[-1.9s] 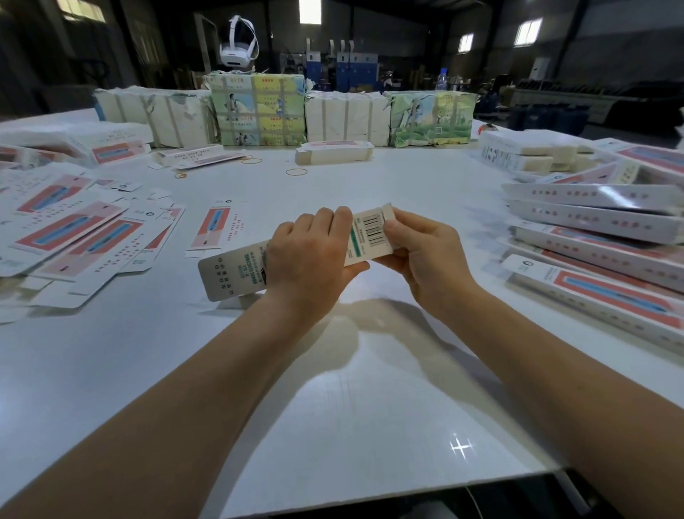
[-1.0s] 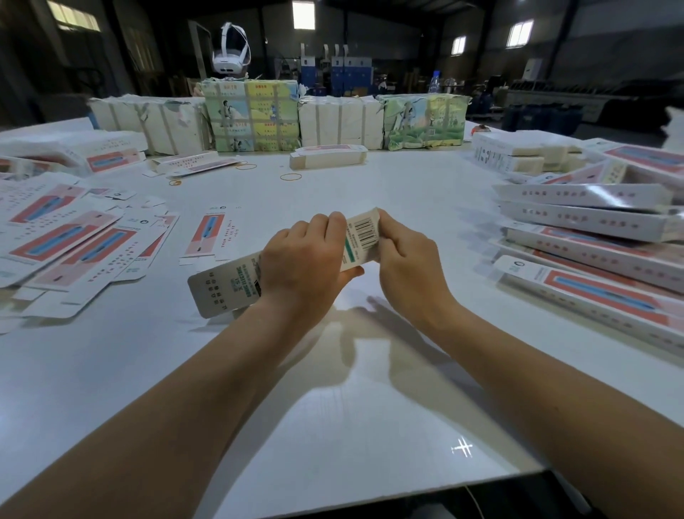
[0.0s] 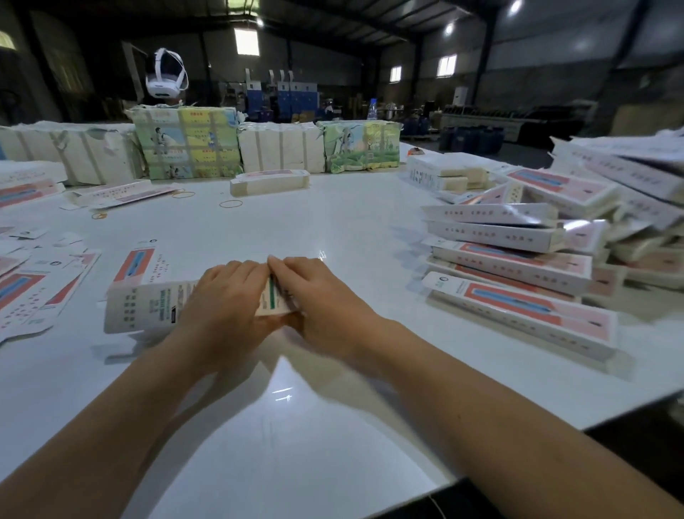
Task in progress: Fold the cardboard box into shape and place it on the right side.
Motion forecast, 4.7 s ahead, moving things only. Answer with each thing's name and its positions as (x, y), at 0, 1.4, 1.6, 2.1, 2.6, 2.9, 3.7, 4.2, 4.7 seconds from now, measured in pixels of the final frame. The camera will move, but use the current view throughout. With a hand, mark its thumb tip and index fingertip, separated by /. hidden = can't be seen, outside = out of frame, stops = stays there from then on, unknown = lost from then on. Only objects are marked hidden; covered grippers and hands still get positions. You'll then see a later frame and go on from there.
white and pink cardboard pen box: outside outside outside outside outside (195, 282) (217, 308) (211, 302) (212, 300)
left hand: (292, 308)/(266, 282) (258, 296)/(265, 295) (253, 299)/(262, 297) outside outside (194, 247)/(196, 257) (290, 308)/(255, 248) (287, 294)/(245, 245) (278, 298)/(249, 268)
right hand: (286, 307)/(272, 250) (302, 263)/(292, 258) (291, 292)/(285, 295) (289, 294)/(282, 295) (290, 295)/(280, 294) (303, 273)/(285, 275) (294, 272)/(282, 274) (302, 255)/(281, 258) (278, 281)/(280, 293)

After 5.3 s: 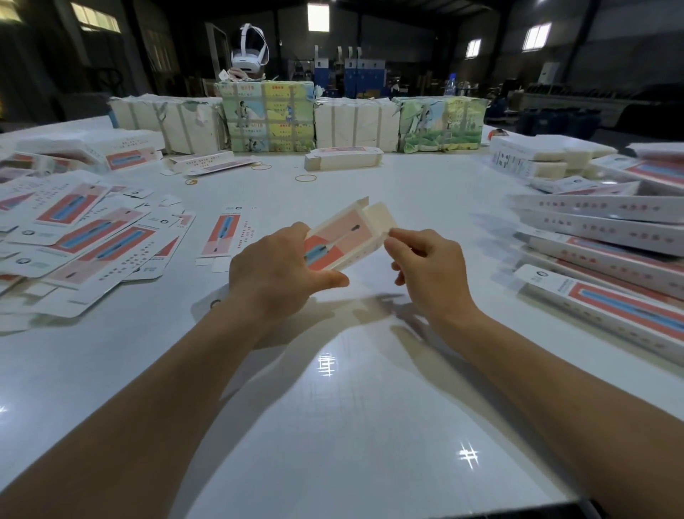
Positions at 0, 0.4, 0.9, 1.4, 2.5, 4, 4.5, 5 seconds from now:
white and pink cardboard pen box: (299, 260) (305, 273) (306, 276) (315, 279) (298, 276) hidden hidden outside
left hand: (344, 272)/(314, 243) (356, 287)/(327, 250) (362, 286)/(332, 249) (367, 286)/(340, 252) (354, 289)/(328, 241) unknown
right hand: (388, 235)/(378, 243) (381, 245)/(394, 204) (385, 244)/(369, 236) (382, 243)/(379, 233) (386, 263)/(368, 242) unknown

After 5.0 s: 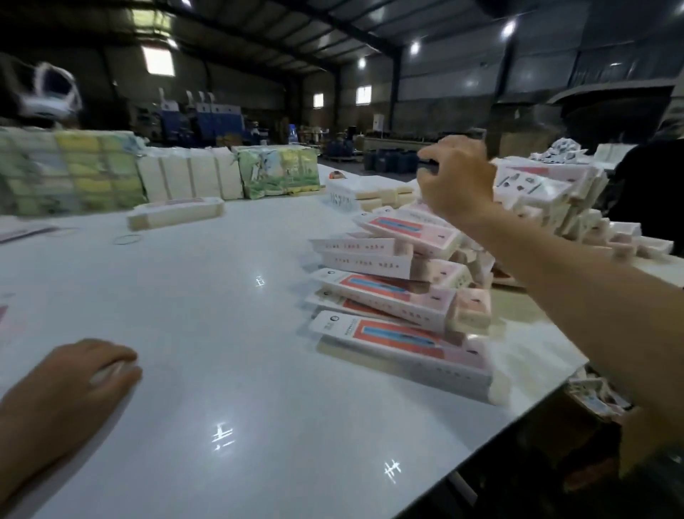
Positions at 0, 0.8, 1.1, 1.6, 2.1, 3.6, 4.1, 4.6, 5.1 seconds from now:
white and pink cardboard pen box: outside outside outside outside (65, 413) (34, 397) (16, 409) (11, 422) (15, 403)

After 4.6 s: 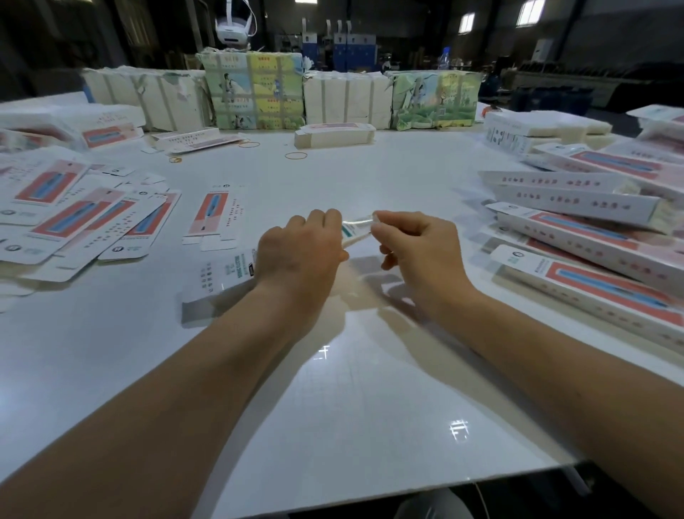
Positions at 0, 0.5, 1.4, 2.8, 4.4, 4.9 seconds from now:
white and pink cardboard pen box: (283, 262) (288, 249) (292, 247) (299, 247) hidden hidden
left hand: (348, 241)/(327, 217) (357, 237)/(320, 206) (356, 256)/(323, 217) (357, 264)/(335, 220) unknown
right hand: (373, 226)/(369, 213) (375, 230)/(370, 228) (379, 214)/(401, 174) (396, 219)/(365, 223) unknown

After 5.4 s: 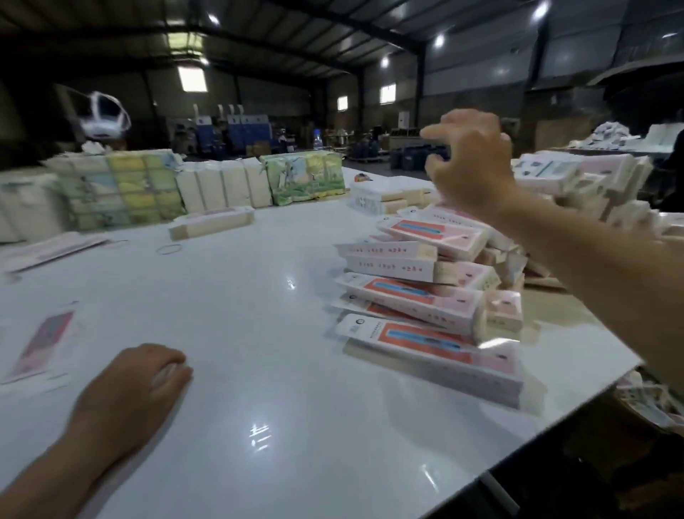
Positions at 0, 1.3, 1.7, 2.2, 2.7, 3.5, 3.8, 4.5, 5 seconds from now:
white and pink cardboard pen box: (45, 342) (47, 336) (147, 316) (119, 368) (87, 382) (86, 385) (110, 360) (101, 372) (104, 388)

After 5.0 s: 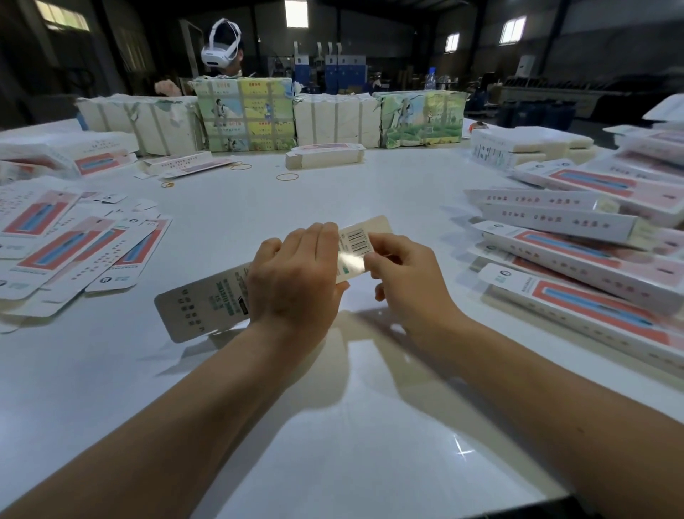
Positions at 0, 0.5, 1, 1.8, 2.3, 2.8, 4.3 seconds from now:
white and pink cardboard pen box: (273, 280) (273, 285) (273, 280) (272, 276) (270, 285) (261, 287) (348, 199)
left hand: (331, 293)/(317, 238) (330, 290)/(313, 244) (332, 282)/(312, 232) (330, 275)/(312, 228) (334, 281)/(322, 234) (332, 275)/(314, 228) unknown
right hand: (368, 253)/(349, 237) (355, 267)/(357, 248) (353, 262)/(353, 234) (368, 241)/(356, 227) (373, 249)/(349, 237) (357, 254)/(336, 240) (398, 220)/(389, 168)

